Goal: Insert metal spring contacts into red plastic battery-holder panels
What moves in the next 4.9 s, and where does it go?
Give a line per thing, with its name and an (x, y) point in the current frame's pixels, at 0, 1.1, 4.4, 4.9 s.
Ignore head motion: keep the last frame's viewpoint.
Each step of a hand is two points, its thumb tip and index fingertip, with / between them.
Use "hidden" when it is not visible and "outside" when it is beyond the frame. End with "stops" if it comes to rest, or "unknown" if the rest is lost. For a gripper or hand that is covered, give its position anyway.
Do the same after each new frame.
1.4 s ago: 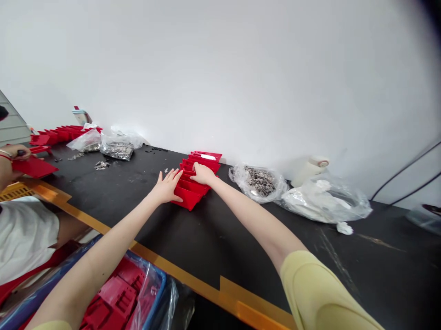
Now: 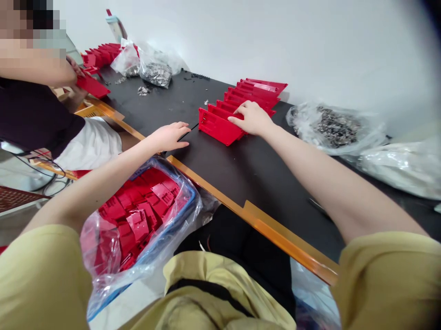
red plastic battery-holder panel: (216, 128) (191, 143) hidden hidden
left hand: (188, 144)/(190, 131) (169, 142)/(174, 145) (134, 241)/(128, 242) (131, 248)/(124, 250)
right hand: (229, 118)/(234, 116) (207, 142)/(208, 145) unknown

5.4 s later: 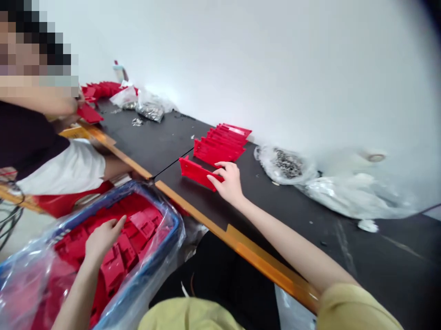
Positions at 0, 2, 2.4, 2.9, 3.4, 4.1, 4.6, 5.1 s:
red plastic battery-holder panel: (199, 173) outside outside outside outside outside outside outside
right hand: (209, 175)/(213, 177) outside outside outside outside outside outside outside

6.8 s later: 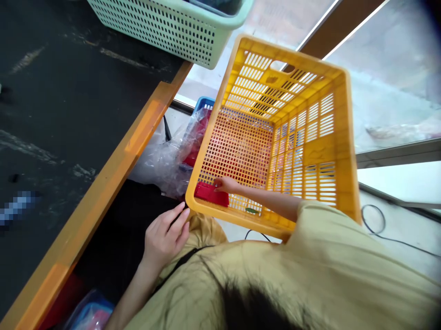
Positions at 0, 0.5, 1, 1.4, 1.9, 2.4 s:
red plastic battery-holder panel: (212, 194) (211, 183) (200, 181) (203, 176) (202, 178) (209, 180)
left hand: (184, 221)/(188, 210) (174, 220)/(177, 211) (173, 220)/(178, 212) stops
right hand: (214, 189)/(215, 187) (218, 179)/(219, 178) (200, 179)/(198, 179) (207, 171)/(206, 170) (197, 175)/(198, 177) (213, 181)/(210, 185)

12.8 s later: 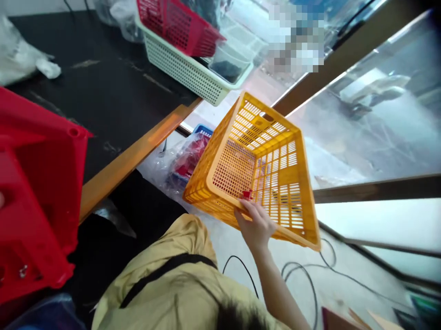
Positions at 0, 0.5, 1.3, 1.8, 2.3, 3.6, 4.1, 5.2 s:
red plastic battery-holder panel: hidden hidden (225, 190) (225, 194) (202, 189) (199, 186) stops
red plastic battery-holder panel: hidden hidden (226, 189) (226, 191) (221, 186) (221, 189) (220, 186) (214, 183)
yellow perforated plastic crate: (255, 172) (259, 157) stops
right hand: (238, 205)/(236, 200) (264, 187)/(253, 180) (227, 184)/(223, 187) (225, 191)/(229, 195) (200, 180)/(202, 183) (222, 180)/(228, 184) (222, 184)/(221, 185) (217, 180)/(217, 178)

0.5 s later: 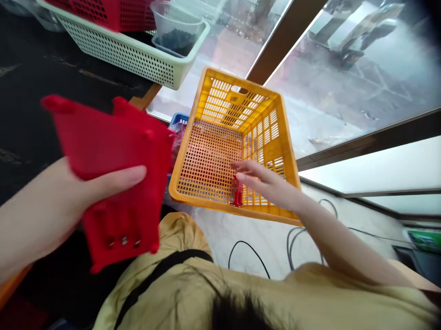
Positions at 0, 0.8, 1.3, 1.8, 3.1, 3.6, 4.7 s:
red plastic battery-holder panel: hidden (213, 179) (213, 183) (189, 183) (186, 181) stops
red plastic battery-holder panel: hidden (215, 178) (215, 179) (209, 176) (210, 179) (208, 176) (199, 176)
right hand: (235, 176)/(227, 169) (214, 172)/(212, 176) (214, 180)/(219, 182) (186, 175)/(190, 177) (209, 170)/(216, 172) (210, 173)/(210, 175) (201, 172)/(201, 169)

